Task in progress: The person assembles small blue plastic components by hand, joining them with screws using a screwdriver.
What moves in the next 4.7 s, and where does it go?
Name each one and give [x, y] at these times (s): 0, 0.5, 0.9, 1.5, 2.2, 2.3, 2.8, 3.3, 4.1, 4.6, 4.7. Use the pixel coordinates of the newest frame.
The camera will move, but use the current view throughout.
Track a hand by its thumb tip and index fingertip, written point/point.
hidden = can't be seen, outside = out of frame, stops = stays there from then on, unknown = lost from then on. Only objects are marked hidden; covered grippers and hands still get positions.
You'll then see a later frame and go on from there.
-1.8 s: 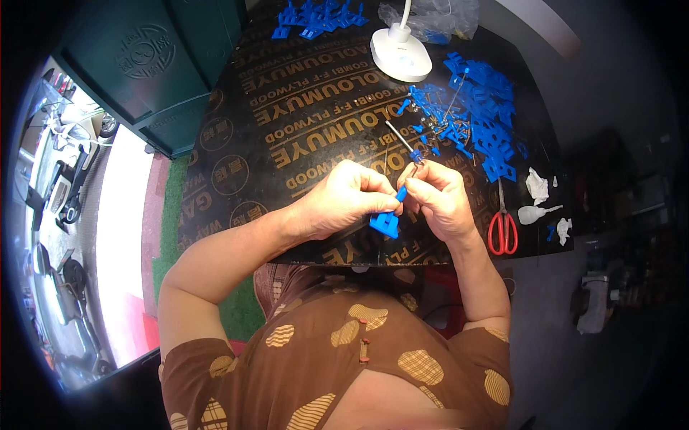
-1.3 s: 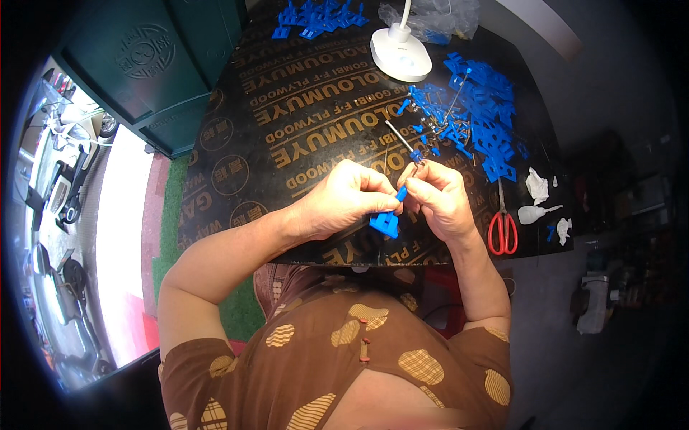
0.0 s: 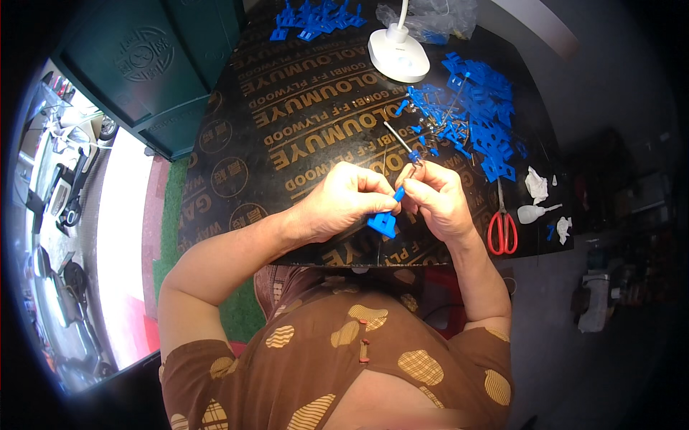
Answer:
blue plastic base with blue-tipped spring wire: [397, 197] [398, 197] [397, 194] [394, 189] [395, 194] [393, 194] [393, 188] [390, 190] [390, 190] [382, 195] [383, 195]
left hand: [395, 206]/[394, 210] [396, 203]/[396, 208] [395, 204]/[396, 205] [394, 199]/[390, 197] [392, 205]/[391, 197] [390, 203]/[389, 194] [379, 199]/[392, 187] [378, 202]/[387, 191] [378, 202]/[383, 193] [363, 166]/[378, 147] [364, 164]/[381, 148]
right hand: [405, 180]/[406, 192] [408, 182]/[405, 186] [407, 183]/[403, 186] [408, 179]/[400, 177] [403, 185]/[402, 185] [401, 186]/[402, 185] [395, 191]/[398, 187] [391, 194]/[400, 193] stops

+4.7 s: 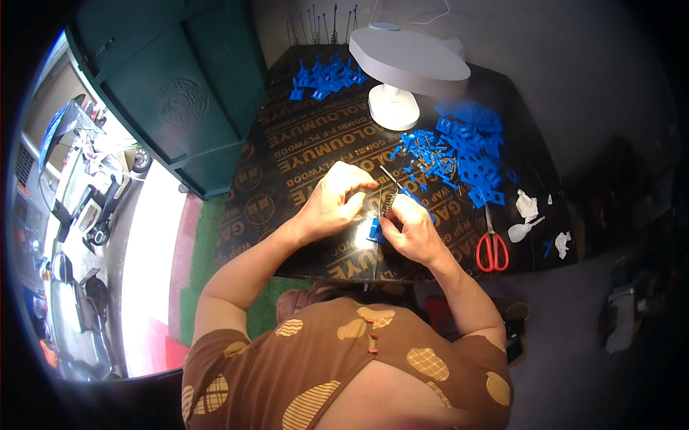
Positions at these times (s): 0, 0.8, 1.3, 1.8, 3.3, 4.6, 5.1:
left hand: [361, 199]/[373, 185] outside outside outside outside [428, 366]/[436, 371] outside

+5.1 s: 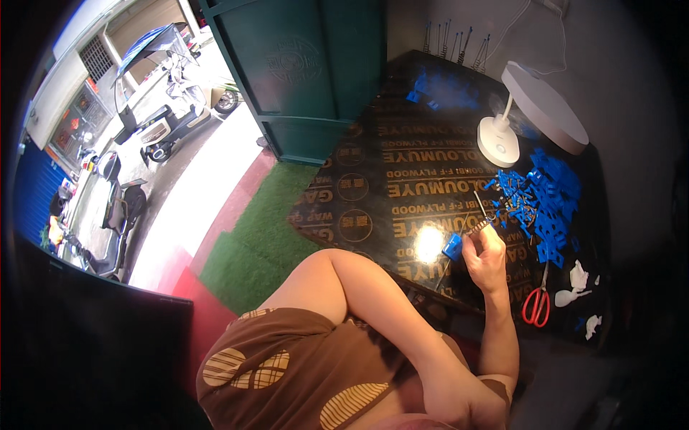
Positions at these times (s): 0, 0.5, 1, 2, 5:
left hand: outside outside [469, 429]/outside [428, 411]/[439, 419] [360, 220]/[386, 149]

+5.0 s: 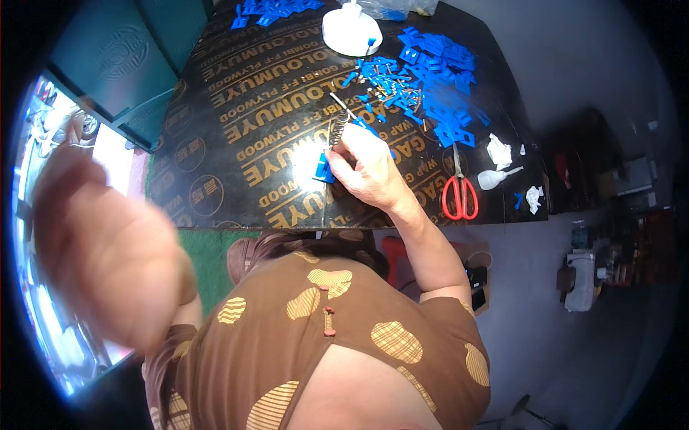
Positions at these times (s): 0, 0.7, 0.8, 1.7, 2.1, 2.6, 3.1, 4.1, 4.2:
left hand: [87, 262]/[60, 156] [325, 169]/[328, 151] [326, 169]/[330, 151] [328, 166]/[322, 165] stops
right hand: [332, 157]/[344, 157] [337, 158]/[347, 160] [336, 158]/[347, 159] [334, 159]/[345, 160] [336, 158]/[346, 160] [336, 157]/[347, 159] [350, 150]/[351, 146] [336, 159]/[345, 160] [335, 159]/[344, 159]

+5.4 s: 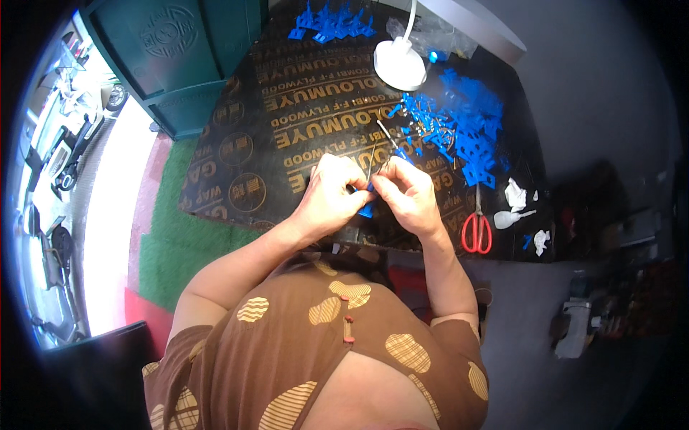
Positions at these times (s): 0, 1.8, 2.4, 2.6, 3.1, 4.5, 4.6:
blue plastic base with blue-tipped spring wire: [370, 188] [377, 197] [374, 201] [367, 196] [295, 138] [292, 36] [292, 35]
left hand: [366, 196]/[360, 191] [374, 207]/[370, 205] [373, 208]/[367, 208] [365, 203]/[362, 201] [291, 140]/[293, 137] [287, 47]/[285, 46] [313, 54]/[312, 53]

